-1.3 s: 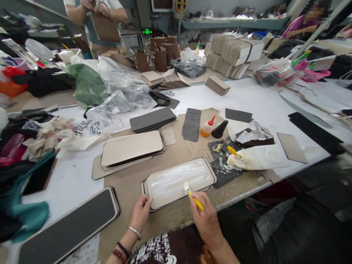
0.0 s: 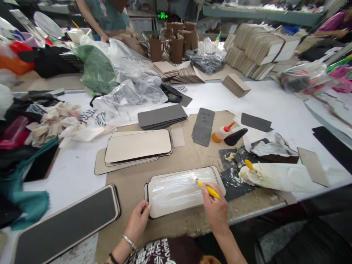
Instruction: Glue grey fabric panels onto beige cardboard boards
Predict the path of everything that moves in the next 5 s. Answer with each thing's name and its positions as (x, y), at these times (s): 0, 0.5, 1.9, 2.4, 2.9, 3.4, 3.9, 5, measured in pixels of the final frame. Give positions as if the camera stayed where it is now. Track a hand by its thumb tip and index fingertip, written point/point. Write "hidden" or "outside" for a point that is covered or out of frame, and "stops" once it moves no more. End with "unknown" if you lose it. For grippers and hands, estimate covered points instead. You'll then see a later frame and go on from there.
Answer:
yellow-handled glue brush: (206, 187) (220, 201) (171, 143) (165, 120) (166, 117) (158, 132) (193, 194) (221, 187)
grey fabric panel: (162, 115) (162, 115) (162, 115) (162, 115) (161, 114) (143, 114) (150, 183) (184, 191)
left hand: (153, 204)/(148, 212) (153, 205)/(147, 213) (116, 157)/(108, 153) (113, 163)/(106, 156) (115, 175)/(112, 169) (115, 160)/(123, 155) (143, 187)/(137, 176) (151, 198)/(149, 207)
right hand: (204, 188)/(202, 185) (217, 201)/(215, 198) (169, 143)/(171, 145) (166, 122)/(166, 120) (166, 118)/(168, 119) (160, 124)/(158, 125) (186, 190)/(185, 179) (216, 186)/(218, 190)

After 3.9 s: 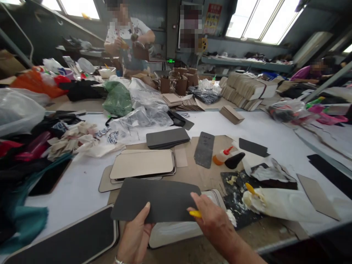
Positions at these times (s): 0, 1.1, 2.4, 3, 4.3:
yellow-handled glue brush: (198, 215) (225, 213) (221, 210) (221, 210) (219, 213)
grey fabric panel: (157, 201) (187, 216) (188, 216) (185, 217) (183, 219)
left hand: (150, 205)/(145, 193) (154, 221)/(151, 232) (152, 225)/(149, 227) (155, 224)/(149, 229) (154, 226)/(145, 232)
right hand: (192, 210)/(190, 199) (219, 212)/(222, 217) (217, 210)/(219, 214) (217, 210)/(219, 213) (219, 213)/(217, 213)

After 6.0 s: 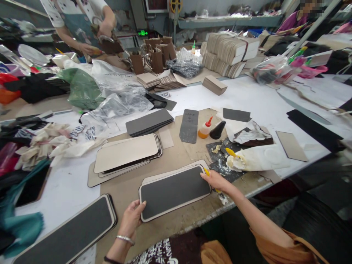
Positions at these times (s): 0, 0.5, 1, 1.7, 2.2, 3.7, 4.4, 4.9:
yellow-handled glue brush: hidden (206, 173) (205, 173) (202, 173) (194, 176) (203, 176) stops
beige cardboard board: (175, 193) (172, 190) (169, 193) (148, 199) (159, 196) (170, 191) (169, 192) (175, 189)
grey fabric panel: (175, 192) (172, 189) (168, 191) (147, 197) (161, 194) (172, 189) (169, 190) (177, 187)
beige cardboard board: hidden (170, 168) (170, 168) (187, 178) (177, 170) stops
left hand: (147, 202)/(143, 203) (143, 195)/(143, 193) (140, 202)/(138, 198) (121, 216)/(117, 214) (131, 213)/(128, 213) (138, 204)/(137, 207) (139, 205)/(139, 207) (138, 202)/(138, 207)

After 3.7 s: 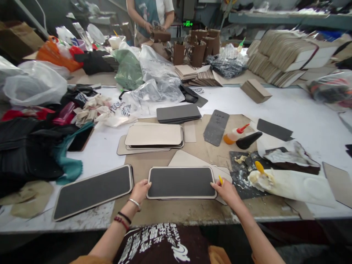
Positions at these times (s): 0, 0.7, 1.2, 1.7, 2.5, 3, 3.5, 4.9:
yellow-handled glue brush: (221, 181) (220, 180) (221, 180) (204, 181) (130, 178) (128, 177) (212, 193) (288, 183)
beige cardboard board: (181, 183) (181, 183) (185, 184) (160, 182) (96, 193) (93, 194) stops
grey fabric panel: (181, 182) (181, 183) (185, 183) (160, 181) (96, 192) (93, 194) stops
beige cardboard board: (195, 163) (195, 163) (195, 163) (195, 163) (195, 163) (195, 163) (199, 173) (195, 181)
left hand: (155, 183)/(154, 185) (156, 184)/(155, 186) (156, 181)/(154, 185) (124, 181)/(126, 183) (37, 207)/(46, 210) (46, 208)/(51, 209) unknown
right hand: (214, 183)/(218, 187) (213, 184)/(217, 187) (213, 184)/(218, 186) (192, 182)/(198, 183) (121, 182)/(129, 183) (125, 180)/(128, 180) (206, 189)/(207, 193) (283, 180)/(281, 181)

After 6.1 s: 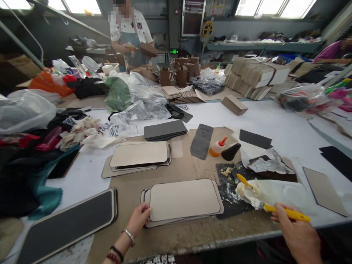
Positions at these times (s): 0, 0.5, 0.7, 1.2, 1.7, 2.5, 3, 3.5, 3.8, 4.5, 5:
yellow-handled glue brush: (282, 211) (219, 216) (174, 209) (197, 202) (201, 204) (216, 192) (187, 194) (170, 217) (211, 214) (175, 227) (152, 219)
beige cardboard board: (184, 199) (174, 201) stops
left hand: (154, 208)/(149, 211) (150, 211)/(147, 211) (149, 212)/(147, 212) (150, 212)/(147, 213) (149, 215)/(146, 216) (148, 215)/(145, 218) (147, 213)/(144, 215) stops
right hand: (276, 206)/(278, 209) (217, 216)/(219, 212) (170, 207)/(174, 205) (195, 200)/(198, 199) (198, 202)/(201, 201) (213, 189)/(216, 190) (186, 193)/(186, 191) (169, 217)/(170, 215) (208, 211)/(212, 210) (176, 229)/(169, 220) (152, 221)/(148, 218)

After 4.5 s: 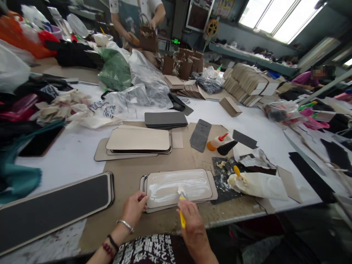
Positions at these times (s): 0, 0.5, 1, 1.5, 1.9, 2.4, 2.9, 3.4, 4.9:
yellow-handled glue brush: (182, 209) (162, 201) (204, 187) (220, 186) (175, 183) (214, 192) (173, 201) (186, 156) (170, 122)
left hand: (150, 197)/(148, 199) (149, 196)/(147, 198) (148, 196)/(146, 199) (147, 196)/(146, 198) (146, 196)/(145, 198) (147, 195)/(146, 198) (148, 193)/(147, 197) (132, 170)/(131, 170) (144, 138)/(143, 133)
right hand: (182, 211)/(176, 202) (161, 203)/(157, 200) (204, 187)/(203, 185) (219, 184)/(219, 184) (173, 181)/(172, 181) (213, 190)/(213, 190) (173, 202)/(169, 201) (182, 149)/(181, 158) (170, 121)/(168, 123)

